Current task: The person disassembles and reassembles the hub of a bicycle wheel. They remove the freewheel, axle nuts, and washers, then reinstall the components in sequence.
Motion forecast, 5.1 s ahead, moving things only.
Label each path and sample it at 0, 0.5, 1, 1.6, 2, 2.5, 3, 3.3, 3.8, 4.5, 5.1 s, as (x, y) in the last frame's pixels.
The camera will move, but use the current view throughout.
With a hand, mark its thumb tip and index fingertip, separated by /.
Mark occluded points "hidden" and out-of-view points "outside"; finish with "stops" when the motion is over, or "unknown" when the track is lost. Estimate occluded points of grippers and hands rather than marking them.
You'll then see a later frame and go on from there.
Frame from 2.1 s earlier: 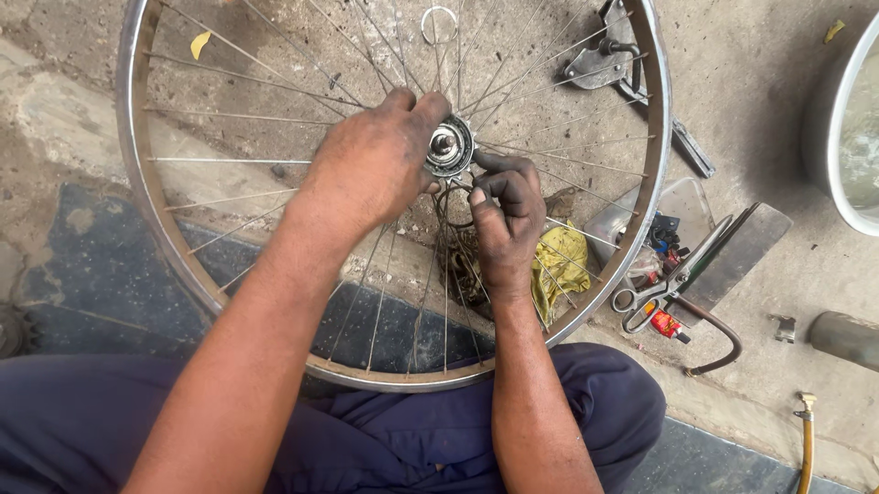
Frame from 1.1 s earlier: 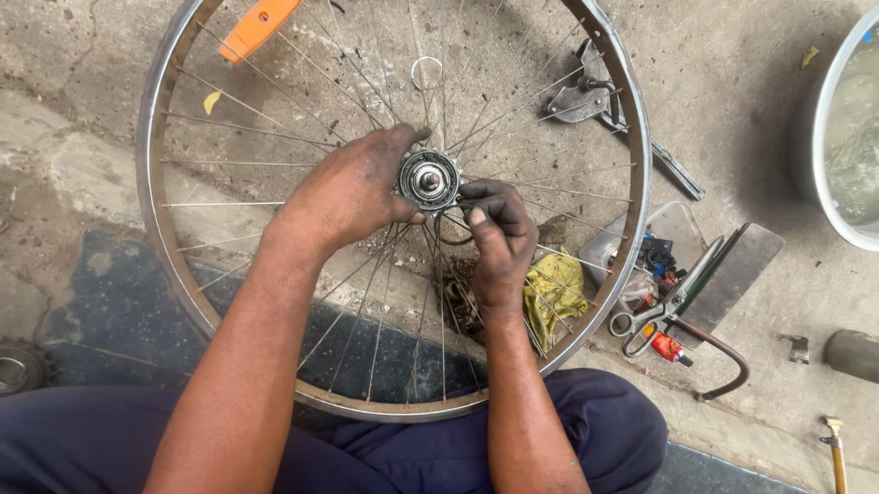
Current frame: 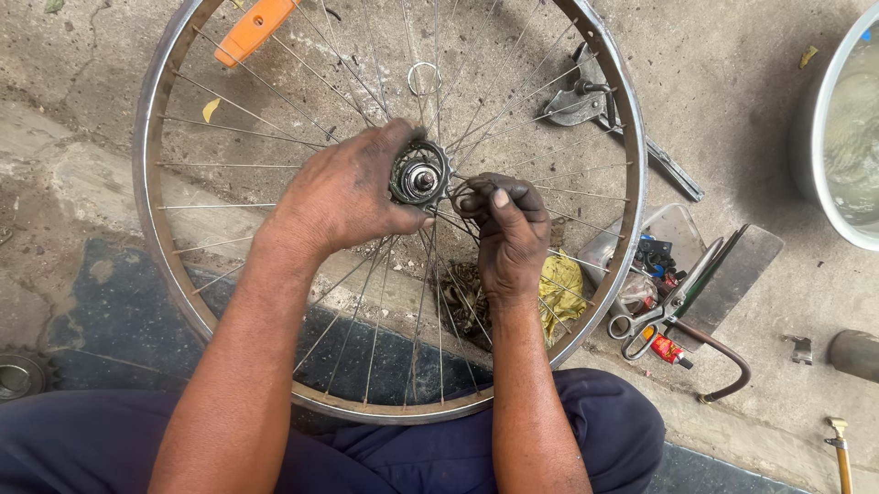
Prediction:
toothed freewheel sprocket ring: (419, 174) (373, 105) (313, 218) (232, 276) (261, 254) (272, 255) (293, 244) (289, 250) (271, 250) (251, 249) (229, 253)
bunch of thin ring washers: (471, 199) (472, 195) (492, 225) hidden hidden hidden hidden hidden hidden (479, 233) (375, 327)
left hand: (423, 231)/(409, 132) (400, 180)/(348, 51) (352, 297)/(272, 160) (285, 331)/(196, 243) (302, 312)/(223, 220) (303, 305)/(226, 227) (314, 299)/(250, 223) (314, 302)/(248, 228) (302, 301)/(224, 225) (298, 299)/(205, 210) (273, 304)/(181, 216)
right hand: (498, 194)/(494, 189) (490, 189)/(494, 176) (509, 208)/(509, 199) (478, 238)/(481, 228) (451, 211)/(458, 202) (452, 208)/(462, 201) (448, 205)/(454, 205) (451, 199)/(463, 203) (464, 203)/(470, 198) (511, 198)/(494, 193) (383, 310)/(367, 298)

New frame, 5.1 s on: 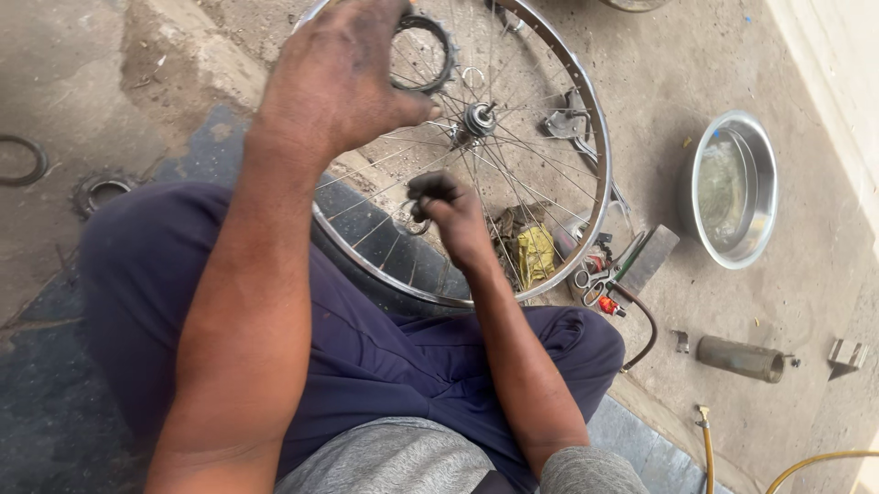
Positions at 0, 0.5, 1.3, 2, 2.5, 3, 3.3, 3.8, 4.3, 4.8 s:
left hand: (426, 111)/(398, 10) (420, 91)/outside (442, 99)/outside (443, 105)/outside (444, 98)/outside (441, 90)/outside (436, 96)/outside (439, 102)/(388, 0) stops
right hand: (428, 202)/(417, 188) (468, 68)/(472, 78) (426, 68)/(427, 70) (437, 90)/(433, 79) (443, 99)/(435, 81) (445, 91)/(436, 75) (457, 84)/(449, 75) (447, 71)/(442, 67) (446, 71)/(445, 74) (444, 67)/(439, 70)

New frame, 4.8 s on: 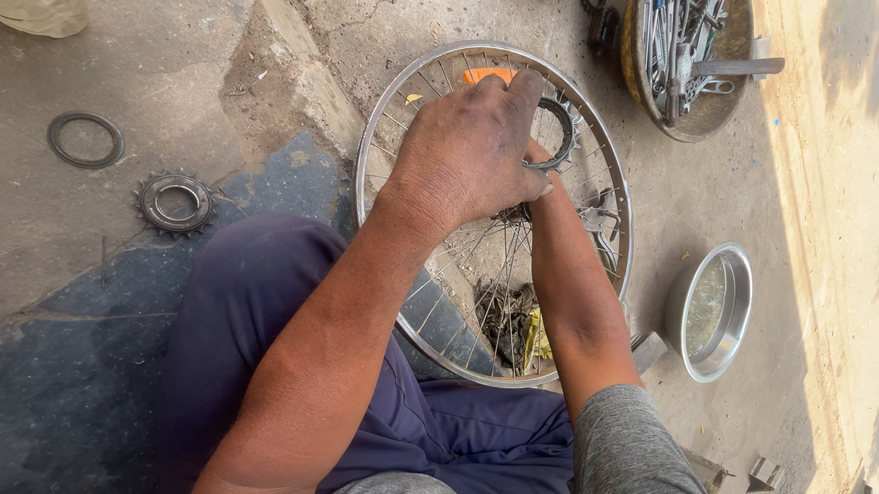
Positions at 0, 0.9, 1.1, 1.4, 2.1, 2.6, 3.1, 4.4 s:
toothed freewheel sprocket ring: (545, 133) (540, 133) (538, 133) (527, 128) (522, 124) (535, 169) (534, 148) (534, 147)
bunch of thin ring washers: hidden hidden hidden hidden hidden (525, 110) (517, 79) (514, 85)
left hand: (540, 185)/(516, 95) (527, 179)/(516, 86) (533, 185)/(516, 89) (517, 173)/(502, 95) (514, 169)/(499, 70) (525, 221)/(517, 121) (522, 195)/(503, 112) (535, 195)/(505, 108)
right hand: (497, 133)/(487, 132) (487, 133)/(481, 125) (494, 134)/(488, 127) (508, 147)/(500, 142) (550, 127)/(545, 103) (535, 116)/(542, 100) (500, 144)/(499, 127) (464, 139)/(471, 118)

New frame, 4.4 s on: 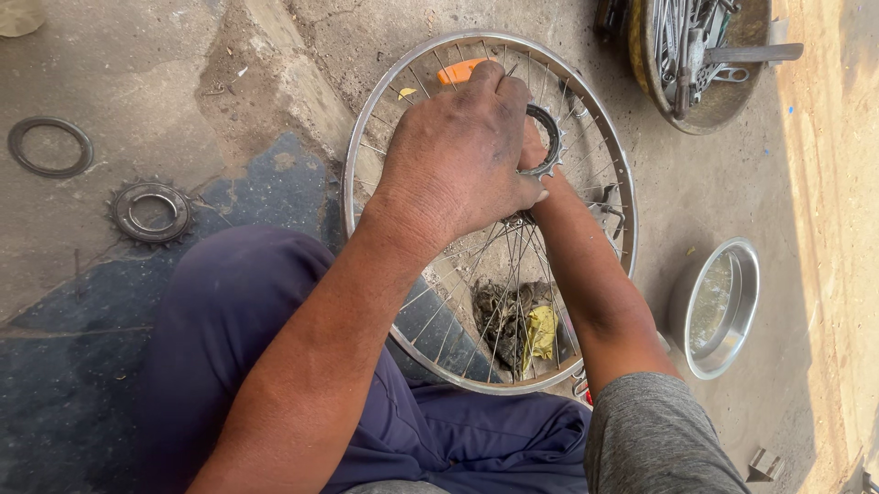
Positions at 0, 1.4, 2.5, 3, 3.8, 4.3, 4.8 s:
toothed freewheel sprocket ring: (533, 140) (462, 155) (459, 156) (458, 156) (470, 155) (480, 143) (479, 144)
bunch of thin ring washers: (510, 73) (521, 105) (528, 109) (524, 107) (529, 114) stops
left hand: (535, 192)/(500, 97) (513, 204)/(503, 125) (514, 210)/(507, 133) (511, 211)/(500, 131) (520, 214)/(502, 132) stops
right hand: (464, 127)/(472, 104) (521, 250)/(531, 214) (542, 235)/(540, 214) (529, 233)/(533, 208) (527, 220)/(527, 214) (522, 207)/(527, 202) (519, 206)/(526, 207)

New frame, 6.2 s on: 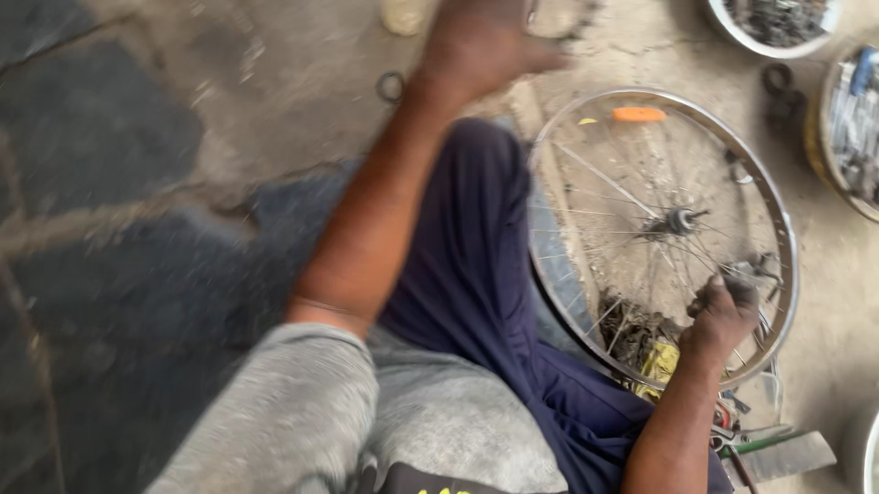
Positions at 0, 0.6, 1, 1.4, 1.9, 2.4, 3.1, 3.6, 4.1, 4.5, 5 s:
toothed freewheel sprocket ring: (560, 14) (377, 144) (396, 152) stops
metal scissors: (810, 435) (810, 435) (810, 435) (810, 435) (810, 435) (810, 435) (810, 435) (810, 435) (818, 475) outside (803, 418)
small wire spring piece: hidden hidden hidden hidden (676, 326) (671, 322) (665, 317) (660, 321) (659, 320) (698, 330) (783, 381)
left hand: (559, 72)/(527, 17) (387, 174)/(368, 112) (369, 113)/(359, 116) (395, 131)/(389, 103) (672, 322)/(684, 309) (636, 287)/(644, 299) (663, 308)/(663, 306) (658, 318)/(663, 310) (659, 314)/(659, 309) (701, 322)/(699, 318) (790, 385)/(775, 369)
right hand: (715, 277)/(722, 281) (703, 282)/(706, 283) (699, 285)/(702, 286) (686, 305)/(687, 305) (669, 329)/(671, 323) (638, 343)/(658, 331) (702, 449)/(699, 452) (726, 448)/(719, 448) (727, 466)/(718, 456) outside (623, 389)/(688, 377)

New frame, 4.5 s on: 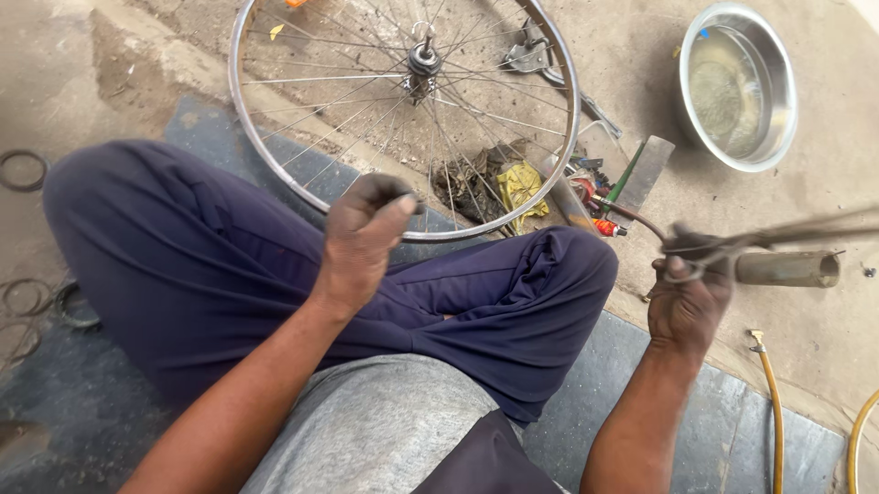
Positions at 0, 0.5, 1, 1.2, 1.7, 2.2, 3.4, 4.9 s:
metal scissors: (742, 243) (486, 245) (487, 233) (601, 240) (590, 361) (571, 376) hidden hidden
small wire spring piece: (419, 207) (479, 204) (472, 205) (464, 194) hidden hidden (430, 94) (431, 93)
left hand: (410, 202)/(413, 195) (478, 209)/(473, 195) (472, 203)/(470, 197) (453, 190)/(458, 195) (427, 137)/(429, 150) (407, 91)/(405, 99) (427, 123)/(421, 98) (430, 125)/(418, 95)
right hand: (669, 255)/(689, 244) (424, 309)/(469, 237) (436, 278)/(476, 270) (521, 270)/(545, 266) (580, 368)/(595, 374) (607, 257)/(618, 249) (438, 88)/(447, 92) (439, 88)/(449, 93)

